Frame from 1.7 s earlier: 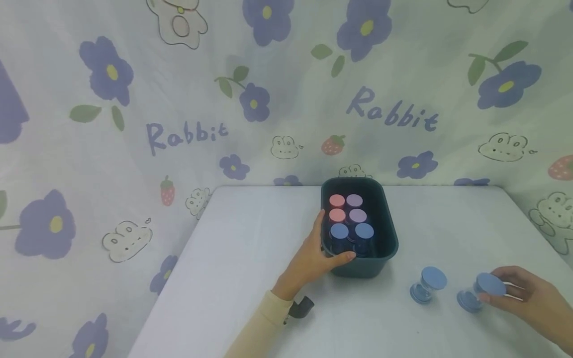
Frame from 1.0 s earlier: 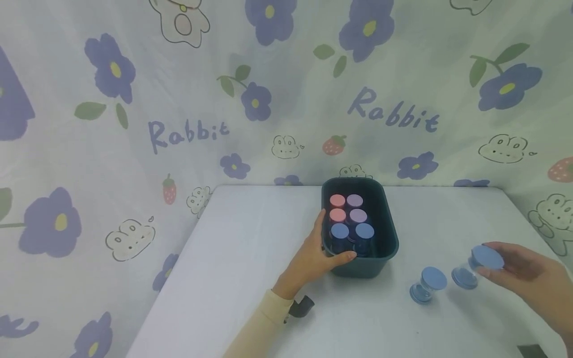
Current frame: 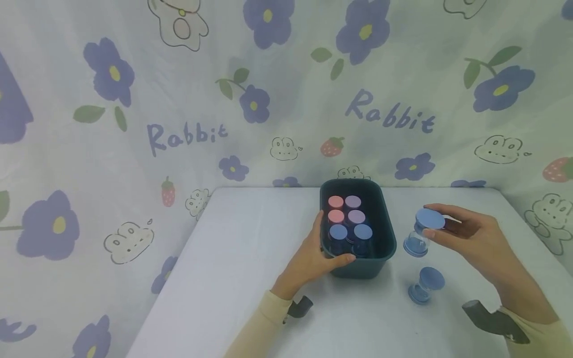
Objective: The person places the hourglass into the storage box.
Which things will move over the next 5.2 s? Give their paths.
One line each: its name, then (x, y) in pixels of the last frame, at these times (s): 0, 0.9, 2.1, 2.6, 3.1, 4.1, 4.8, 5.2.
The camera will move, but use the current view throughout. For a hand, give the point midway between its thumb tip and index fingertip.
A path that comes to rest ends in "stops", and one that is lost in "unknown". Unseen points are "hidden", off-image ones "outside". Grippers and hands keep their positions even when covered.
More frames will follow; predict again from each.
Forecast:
blue hourglass: (423, 233) (369, 222) (345, 243) (343, 247) stops
right hand: (419, 222) (361, 210) (334, 242) (335, 247) (333, 250) (335, 248) (363, 231) (403, 230)

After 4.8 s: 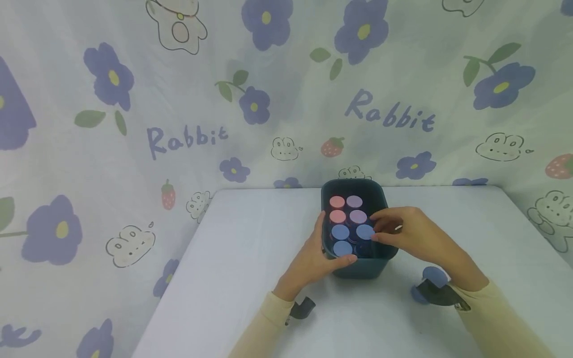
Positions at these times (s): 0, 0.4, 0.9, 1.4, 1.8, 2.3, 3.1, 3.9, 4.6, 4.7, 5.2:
blue hourglass: (429, 284) (429, 284) (429, 284) (429, 284) (430, 285) (431, 282) (433, 255) (410, 228) (383, 224) (381, 225) (374, 233)
right hand: (364, 231) (404, 229) (438, 247) (427, 271) (423, 279) (426, 274) (432, 247) (410, 214) (377, 212) (374, 213) (364, 223)

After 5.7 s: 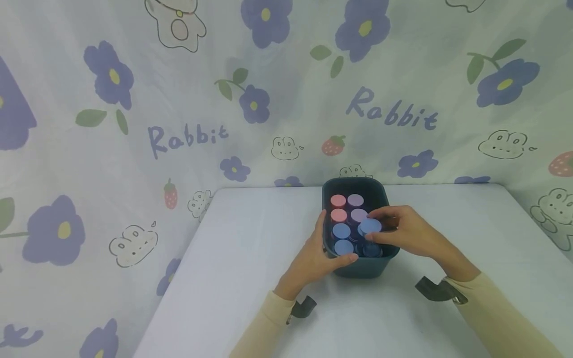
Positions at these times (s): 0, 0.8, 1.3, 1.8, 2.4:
blue hourglass: (371, 238) (369, 243) (368, 246) stops
right hand: (360, 230) (357, 242) (357, 246) (357, 252) (357, 253)

